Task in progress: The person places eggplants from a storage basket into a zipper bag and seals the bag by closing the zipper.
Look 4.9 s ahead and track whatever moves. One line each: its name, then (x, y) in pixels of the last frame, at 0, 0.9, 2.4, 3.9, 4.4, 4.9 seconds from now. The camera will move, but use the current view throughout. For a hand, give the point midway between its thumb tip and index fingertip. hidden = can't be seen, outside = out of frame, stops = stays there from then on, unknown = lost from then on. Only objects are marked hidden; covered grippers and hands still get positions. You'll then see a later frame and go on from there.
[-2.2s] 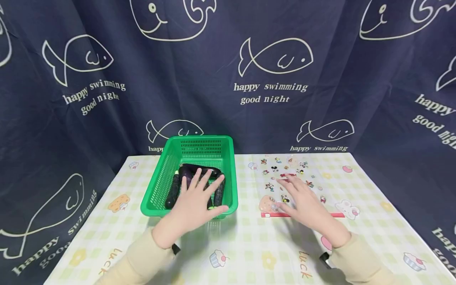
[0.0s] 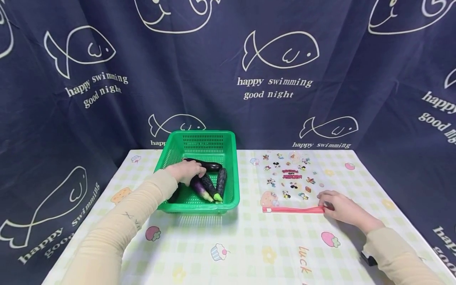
purple eggplant with pale stem: (195, 184) (195, 184) (201, 166) (217, 171) (233, 173) (255, 178)
left hand: (196, 182) (195, 181) (206, 168) (228, 167) (244, 169) (263, 174)
right hand: (326, 210) (327, 206) (331, 197) (333, 190) stops

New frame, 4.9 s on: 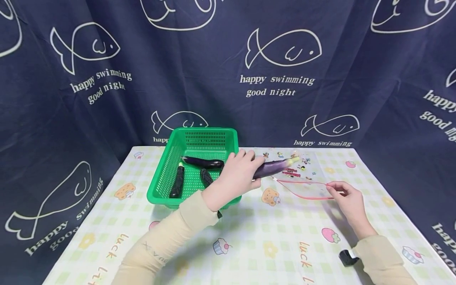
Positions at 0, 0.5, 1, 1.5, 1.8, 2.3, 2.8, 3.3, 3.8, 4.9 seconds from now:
purple eggplant with pale stem: (260, 171) (269, 175) (272, 182) (276, 187) (276, 188) (279, 191) (282, 192) (284, 194) (286, 195) (284, 199)
left hand: (265, 171) (275, 177) (281, 185) (285, 192) (286, 194) (288, 195) (292, 195) stops
right hand: (333, 186) (332, 186) (332, 186) (331, 185) (330, 185) (327, 186) (327, 186) (325, 187) (324, 187) (321, 187)

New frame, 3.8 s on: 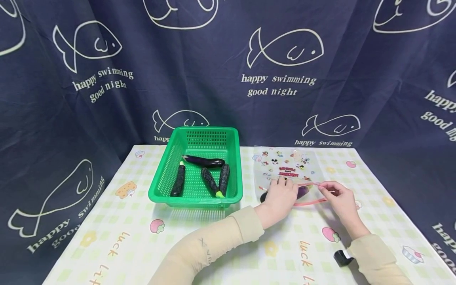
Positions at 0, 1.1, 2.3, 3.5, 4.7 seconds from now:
purple eggplant with pale stem: (286, 194) (285, 198) (292, 206) (290, 207) (290, 198)
left hand: (296, 194) (295, 197) (294, 217) (292, 220) (298, 208)

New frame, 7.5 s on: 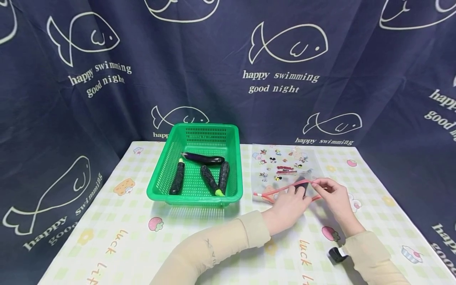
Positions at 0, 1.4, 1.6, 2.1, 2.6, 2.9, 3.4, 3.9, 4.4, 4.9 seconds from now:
purple eggplant with pale stem: (298, 190) (301, 180) stops
left hand: (310, 204) (310, 204) (310, 205) (310, 204) (311, 210) (310, 209) (307, 202) (294, 190) (270, 174) (242, 169)

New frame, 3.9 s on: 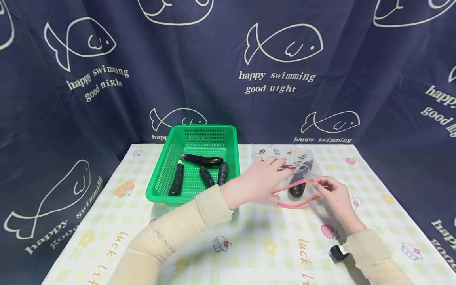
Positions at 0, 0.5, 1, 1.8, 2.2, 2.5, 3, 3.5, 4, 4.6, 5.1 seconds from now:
left hand: (291, 189) (267, 173) (240, 169) (217, 174) (213, 177) (211, 179) (211, 180) (211, 180) (210, 181) (211, 180) (212, 177)

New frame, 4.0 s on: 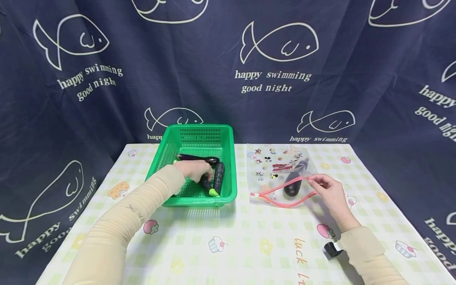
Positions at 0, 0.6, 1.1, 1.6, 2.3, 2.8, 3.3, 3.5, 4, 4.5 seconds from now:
dark eggplant with bright green stem: (205, 180) (205, 180) (206, 176) (208, 171) (211, 164) (220, 164) (231, 162) (235, 161) (246, 164) (255, 171)
left hand: (206, 181) (207, 180) (208, 177) (208, 171) (214, 166) (222, 166) (233, 162) (237, 162) (248, 165) (258, 172)

